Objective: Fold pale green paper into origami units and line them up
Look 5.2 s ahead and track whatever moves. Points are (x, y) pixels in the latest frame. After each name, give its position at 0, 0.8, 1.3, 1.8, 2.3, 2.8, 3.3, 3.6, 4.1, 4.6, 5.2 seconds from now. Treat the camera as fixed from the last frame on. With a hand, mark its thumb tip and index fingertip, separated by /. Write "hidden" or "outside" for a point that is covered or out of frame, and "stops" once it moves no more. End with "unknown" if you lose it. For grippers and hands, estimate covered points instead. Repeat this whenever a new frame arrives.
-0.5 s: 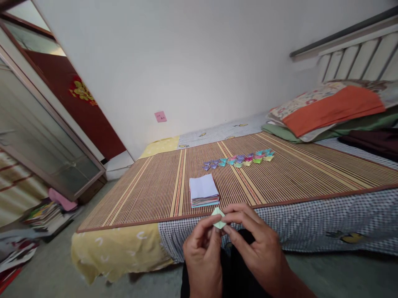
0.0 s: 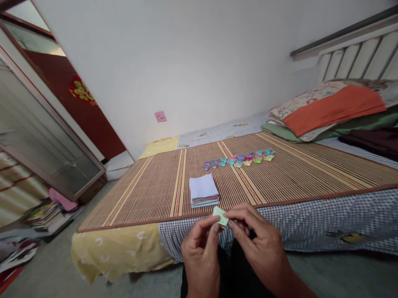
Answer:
pale green origami paper: (220, 216) (220, 220) (220, 220) (220, 221) (218, 220) (220, 219) (220, 221) (221, 220) (222, 224) (227, 225) (228, 230)
left hand: (218, 223)/(218, 220) (221, 224)/(220, 226) (223, 223)/(221, 227) (221, 220)/(214, 218) (222, 221)/(215, 216) (222, 219)/(217, 217) (219, 217)/(221, 225) (221, 220)/(222, 226) (226, 221)/(223, 231) (224, 219)/(229, 233) (226, 223)/(229, 233)
right hand: (231, 219)/(225, 221) (226, 219)/(227, 230) (226, 219)/(228, 228) (225, 219)/(230, 229) (223, 217)/(226, 223) (225, 216)/(229, 228) (224, 217)/(227, 229) (222, 218)/(224, 230) (223, 220)/(228, 230) (227, 214)/(231, 225) (229, 217)/(225, 219)

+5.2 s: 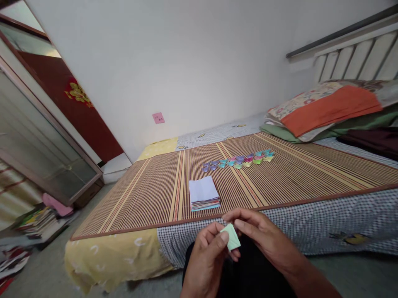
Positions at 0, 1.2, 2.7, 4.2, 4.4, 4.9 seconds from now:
pale green origami paper: (231, 237) (233, 241) (233, 250) (223, 238) stops
left hand: (230, 230)/(232, 241) (230, 233)/(245, 240) (233, 236)/(236, 253) (227, 229)/(230, 243) (229, 231)/(235, 244) (225, 230)/(231, 240)
right hand: (232, 223)/(227, 225) (229, 227)/(229, 232) (228, 235)/(229, 238) (230, 239)/(232, 255) (230, 237)/(234, 252) (229, 234)/(228, 239)

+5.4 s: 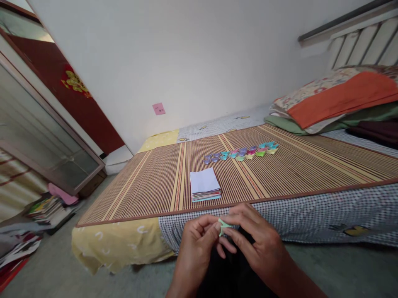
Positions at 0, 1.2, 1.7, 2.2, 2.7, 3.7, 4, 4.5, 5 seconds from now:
left hand: (226, 220)/(231, 229) (224, 221)/(228, 233) (224, 223)/(231, 236) (225, 226)/(224, 232) (225, 223)/(227, 232) (221, 226)/(223, 247) (227, 227)/(226, 236) (222, 222)/(221, 234) (219, 221)/(221, 235)
right hand: (229, 225)/(220, 225) (224, 229)/(231, 243) (225, 228)/(234, 243) (227, 221)/(229, 228) (226, 227)/(233, 241) (224, 223)/(229, 240) (224, 227)/(232, 243) stops

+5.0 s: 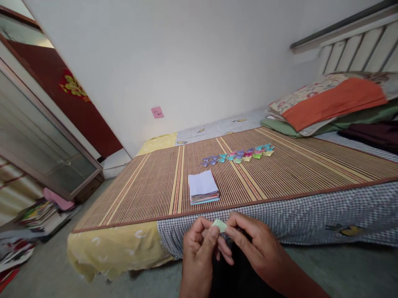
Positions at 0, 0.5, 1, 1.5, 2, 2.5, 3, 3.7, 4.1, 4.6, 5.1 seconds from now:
pale green origami paper: (220, 225) (223, 229) (228, 229) (211, 188) (210, 156) (208, 159) stops
left hand: (218, 223)/(220, 236) (222, 228)/(223, 239) (232, 230)/(229, 241) (212, 186)/(212, 187) (211, 154)/(210, 155) (209, 158)/(207, 159) (211, 160)/(212, 160) stops
right hand: (226, 225)/(232, 246) (232, 229)/(238, 251) (234, 230)/(241, 254) (215, 188)/(216, 200) (215, 157)/(213, 163) (210, 156)/(210, 161) (211, 158)/(208, 161) (212, 158)/(212, 162) (213, 159)/(213, 163) stops

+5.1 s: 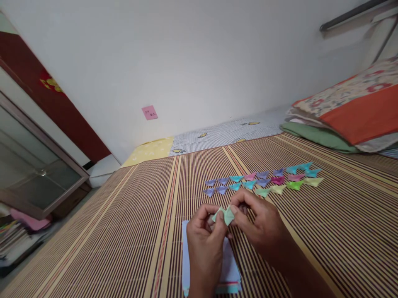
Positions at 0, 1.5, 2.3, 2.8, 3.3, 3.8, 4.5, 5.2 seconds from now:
left hand: (227, 209)/(225, 215) (224, 210)/(228, 214) (224, 209)/(232, 214) (222, 211)/(223, 210) (218, 211)/(221, 212) (221, 217)/(221, 217) (216, 215)/(219, 214) (215, 213)/(217, 215)
right hand: (234, 205)/(235, 214) (234, 208)/(230, 212) (233, 208)/(229, 214) (234, 209)/(234, 216) (230, 210)/(229, 219) (230, 212)/(227, 218) (229, 208)/(228, 218) (222, 212)/(221, 222)

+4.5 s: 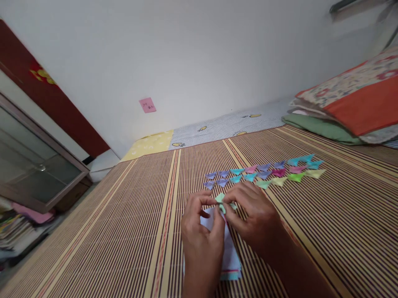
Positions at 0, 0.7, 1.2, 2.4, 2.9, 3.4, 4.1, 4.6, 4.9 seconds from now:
pale green origami paper: (222, 204) (218, 203) (223, 209) (221, 212) (218, 207) (219, 205) (221, 204) (220, 204) (222, 207)
right hand: (229, 200)/(227, 209) (222, 204)/(221, 214) (227, 205)/(228, 208) (225, 207)/(223, 214) (225, 203)/(223, 210) (226, 202)/(224, 210) (226, 202)/(228, 211) stops

